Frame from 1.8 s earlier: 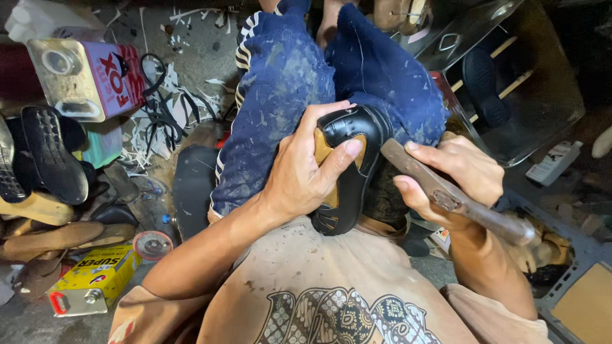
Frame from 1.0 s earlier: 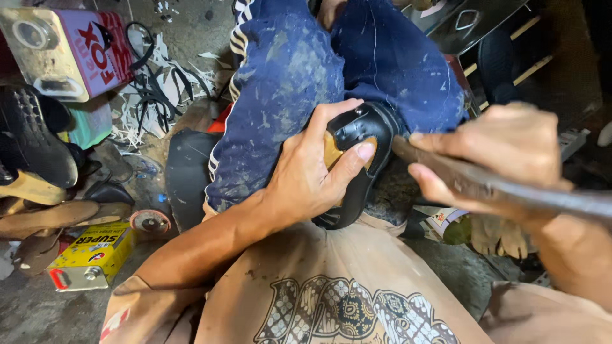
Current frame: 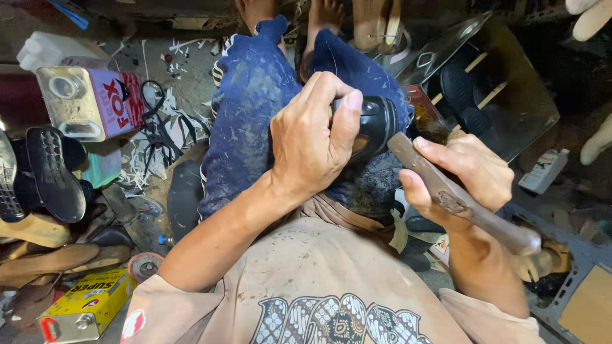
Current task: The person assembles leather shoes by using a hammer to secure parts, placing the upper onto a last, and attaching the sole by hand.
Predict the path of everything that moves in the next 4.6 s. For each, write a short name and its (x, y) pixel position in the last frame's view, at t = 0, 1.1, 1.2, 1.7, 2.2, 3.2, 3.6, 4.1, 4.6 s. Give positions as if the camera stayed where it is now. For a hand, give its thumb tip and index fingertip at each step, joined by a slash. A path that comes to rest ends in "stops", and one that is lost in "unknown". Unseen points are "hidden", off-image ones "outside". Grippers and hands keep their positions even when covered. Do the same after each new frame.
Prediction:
black leather shoe on wooden last: (365, 129) (353, 164) (354, 166) (341, 156) (347, 163) (334, 154) (337, 157) (333, 153) (331, 156)
cobbler's hammer: (454, 198) (459, 218) (454, 224) (437, 204) (450, 215) (427, 188) (488, 175) (447, 222) (429, 187)
left hand: (351, 96)/(348, 105) (351, 165)/(352, 163) (351, 170)/(351, 166) (350, 167)/(347, 166) (352, 173)/(351, 167) (354, 168)/(350, 164) (348, 166)/(347, 161) (345, 183)/(347, 175) (344, 189)/(349, 182)
right hand: (406, 169)/(421, 146) (402, 207)/(407, 181) (400, 207)/(409, 178) (384, 193)/(387, 174) (399, 202)/(408, 178) (379, 182)/(387, 169) (445, 171)/(444, 148) (396, 206)/(407, 182) (385, 192)/(386, 179)

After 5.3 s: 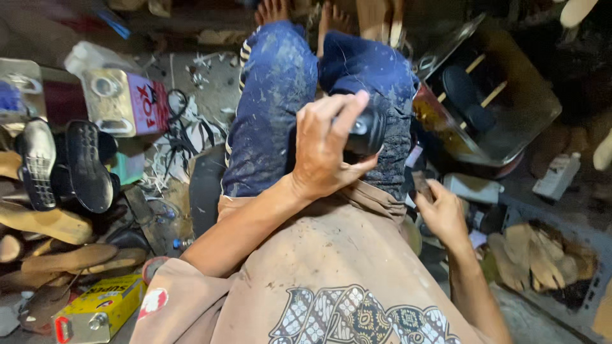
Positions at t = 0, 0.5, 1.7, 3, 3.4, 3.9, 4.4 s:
black leather shoe on wooden last: (358, 128) (352, 119) (375, 189) (337, 146) (338, 149) (341, 116) (339, 118)
cobbler's hammer: (423, 186) (493, 155) (522, 161) (477, 73) (457, 136) (506, 100) (452, 95)
left hand: (377, 143)/(361, 97) (317, 128)/(276, 86) (339, 215)/(370, 161) (341, 183)/(316, 139) (345, 191)/(321, 143) (337, 137)/(333, 120) (333, 133)/(339, 123)
right hand: (416, 193)/(417, 189) (467, 164)/(448, 167) (504, 165)/(502, 160) (466, 83)/(453, 101) (453, 131)/(435, 149) (476, 110)/(460, 117) (429, 107)/(424, 112)

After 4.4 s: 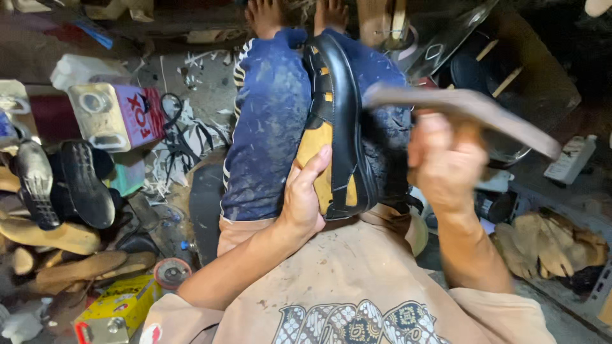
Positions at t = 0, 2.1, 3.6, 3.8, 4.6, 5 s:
black leather shoe on wooden last: (335, 129) (376, 157) (350, 168) (346, 175) (340, 120) (342, 115)
cobbler's hammer: (461, 107) (501, 187) (438, 164) (425, 185) (467, 91) (460, 121)
left hand: (328, 149)/(334, 133) (381, 224)/(371, 178) (328, 134)/(322, 100) (332, 139)/(320, 100) (351, 142)/(323, 109) (352, 135)/(325, 106)
right hand: (434, 120)/(428, 124) (471, 190)/(461, 197) (422, 172)/(413, 178) (412, 182)/(404, 195) (434, 102)/(432, 105) (457, 117)/(436, 148)

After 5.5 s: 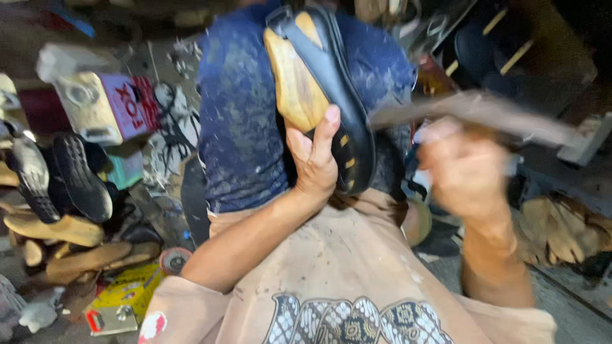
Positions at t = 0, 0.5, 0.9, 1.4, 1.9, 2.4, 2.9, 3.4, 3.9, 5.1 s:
black leather shoe on wooden last: (320, 97) (323, 103) (327, 102) (335, 109) (320, 117) (325, 132) (299, 150) (295, 147) (315, 146) (313, 140)
cobbler's hammer: (473, 111) (455, 153) (507, 179) (458, 210) (493, 179) (471, 192) (503, 176) (442, 188) (488, 134) (443, 188)
left hand: (333, 113)/(305, 88) (317, 101)/(295, 86) (312, 85)/(302, 90) (315, 72)/(326, 92) (376, 167)/(296, 114) (345, 146)/(337, 90) (377, 151)/(351, 126) (375, 154)/(355, 122) (379, 156)/(361, 123) (381, 157)/(365, 125)
right hand: (434, 131)/(425, 149) (433, 158)/(433, 164) (449, 182)/(437, 198) (420, 195)/(419, 195) (462, 175)/(452, 173) (448, 193)/(444, 186) (464, 183)/(447, 190) (418, 174)/(419, 165) (457, 146)/(471, 140) (426, 181)/(427, 164)

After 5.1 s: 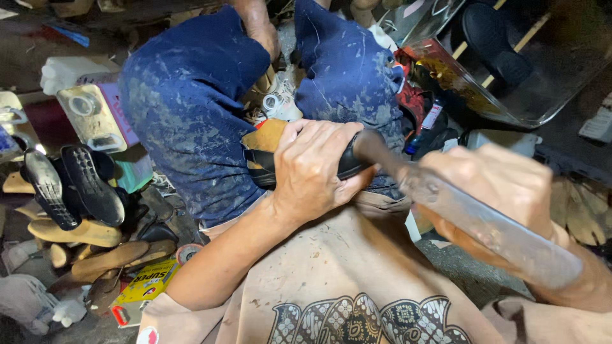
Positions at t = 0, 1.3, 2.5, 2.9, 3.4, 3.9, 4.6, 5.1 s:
black leather shoe on wooden last: (304, 153) (322, 154) (327, 152) (326, 151) (331, 154) (342, 155) (336, 156) (339, 168)
cobbler's hammer: (445, 198) (470, 201) (507, 159) (457, 188) (478, 150) (507, 163) (477, 155) (476, 152)
left hand: (378, 164)/(360, 131) (381, 166)/(369, 134) (390, 164)/(372, 136) (381, 164)/(373, 136) (388, 167)/(371, 136) (389, 170)/(376, 140) (388, 171)/(374, 139) (378, 187)/(363, 148)
right hand: (425, 191)/(427, 171) (444, 191)/(441, 168) (464, 158)/(475, 148) (428, 179)/(434, 161) (447, 159)/(454, 148) (471, 164)/(475, 171) (444, 168)/(448, 153) (445, 158)/(447, 168)

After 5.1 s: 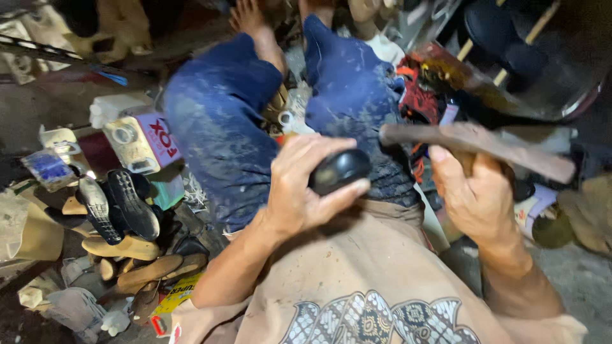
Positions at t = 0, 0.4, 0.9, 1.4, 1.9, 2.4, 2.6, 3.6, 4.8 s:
black leather shoe on wooden last: (330, 166) (323, 192) (313, 195) (288, 211) (283, 210) (279, 219) (267, 212) (246, 206) (248, 200)
cobbler's hammer: (473, 143) (465, 207) (423, 240) (502, 192) (502, 303) (421, 281) (401, 278) (366, 220) (318, 285)
left hand: (368, 182)/(351, 146) (356, 221)/(344, 177) (345, 223)/(333, 180) (320, 249)/(301, 198) (317, 256)/(299, 207) (303, 265)/(288, 211) (292, 262)/(275, 208) (259, 253)/(238, 205) (267, 246)/(258, 191)
right hand: (442, 151)/(447, 161) (438, 217)/(448, 200) (402, 238)/(419, 235) (466, 204)/(485, 182) (439, 283)/(480, 308) (382, 273)/(412, 289) (365, 274)/(379, 248) (342, 228)/(351, 207) (305, 301)/(305, 251)

